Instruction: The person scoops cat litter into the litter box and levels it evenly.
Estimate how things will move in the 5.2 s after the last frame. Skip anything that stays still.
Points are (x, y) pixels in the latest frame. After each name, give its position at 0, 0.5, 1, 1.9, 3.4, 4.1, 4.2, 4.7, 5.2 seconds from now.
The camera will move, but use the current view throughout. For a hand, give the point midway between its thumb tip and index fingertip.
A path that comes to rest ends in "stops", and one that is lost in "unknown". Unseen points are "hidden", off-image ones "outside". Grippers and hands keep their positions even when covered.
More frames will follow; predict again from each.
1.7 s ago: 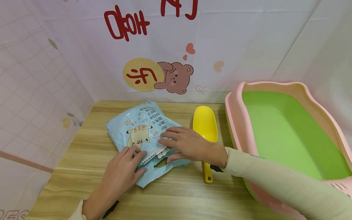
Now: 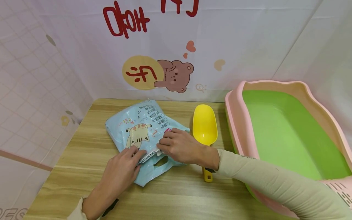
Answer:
white and black bag clip: (153, 153) (152, 153) (153, 154) (156, 156) (174, 149) (177, 174) (179, 175) (186, 175) (189, 170)
right hand: (160, 150) (161, 150) (162, 150) (166, 152) (183, 148) (183, 167) (185, 168) (188, 168) (191, 165)

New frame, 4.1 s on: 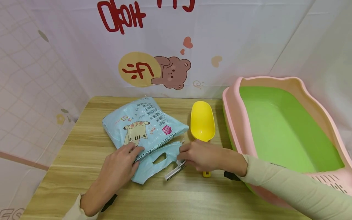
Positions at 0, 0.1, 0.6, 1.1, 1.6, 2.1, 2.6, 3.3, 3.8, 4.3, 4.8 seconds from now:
white and black bag clip: (176, 170) (178, 172) (184, 172) (188, 167) (193, 165) (192, 164) (192, 164) (192, 164) (193, 160) stops
right hand: (182, 163) (183, 165) (187, 165) (190, 161) (192, 159) (188, 159) (187, 159) (188, 158) (188, 147) (191, 129) (186, 128)

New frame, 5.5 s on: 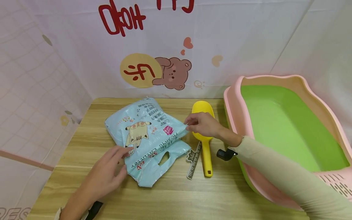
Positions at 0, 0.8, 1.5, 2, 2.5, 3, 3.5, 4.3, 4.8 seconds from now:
left hand: (128, 159) (132, 160) (133, 162) (132, 162) (127, 160) (127, 159) (130, 162) (143, 158) (154, 161)
right hand: (186, 128) (186, 128) (187, 128) (190, 131) (189, 132) (188, 135) (188, 131) (188, 129) (187, 128)

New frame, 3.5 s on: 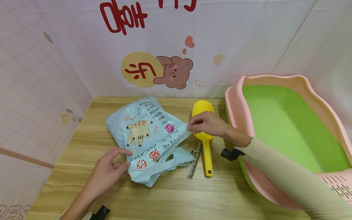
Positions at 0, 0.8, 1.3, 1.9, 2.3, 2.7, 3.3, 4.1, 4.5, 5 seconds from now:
left hand: (131, 161) (144, 157) (155, 160) (152, 153) (150, 147) (153, 146) (151, 143) (153, 149) (152, 148) (152, 139)
right hand: (189, 130) (189, 128) (188, 127) (188, 127) (188, 126) (187, 124) (184, 129) (185, 134) (183, 130) (182, 123)

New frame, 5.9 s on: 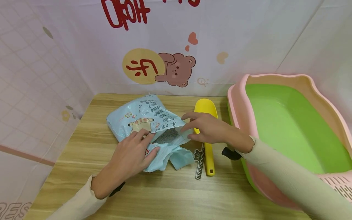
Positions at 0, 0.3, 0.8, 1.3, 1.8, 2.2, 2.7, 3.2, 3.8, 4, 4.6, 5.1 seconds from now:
yellow plastic scoop: (207, 111) (207, 111) (207, 111) (203, 127) (196, 123) (199, 115) (192, 107) (198, 145) (201, 142) (198, 143) (195, 145) (191, 145)
right hand: (186, 135) (200, 131) (214, 147) (207, 150) (207, 146) (210, 133) (218, 127) (231, 150) (233, 149) (226, 151) (220, 151) (213, 151)

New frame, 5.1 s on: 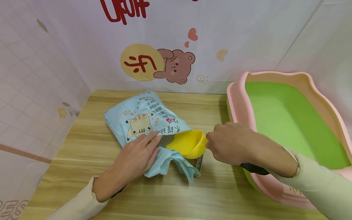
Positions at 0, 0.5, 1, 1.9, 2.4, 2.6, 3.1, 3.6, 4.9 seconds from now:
yellow plastic scoop: (191, 144) (186, 144) (182, 142) (177, 140) (175, 139) (175, 139) (179, 142) (184, 147) (195, 157)
left hand: (160, 144) (160, 143) (161, 144) (160, 144) (159, 145) (160, 145) (162, 147) (163, 149) (165, 150)
right hand: (213, 149) (205, 149) (202, 150) (193, 149) (189, 143) (189, 143) (197, 148) (203, 158) (217, 173)

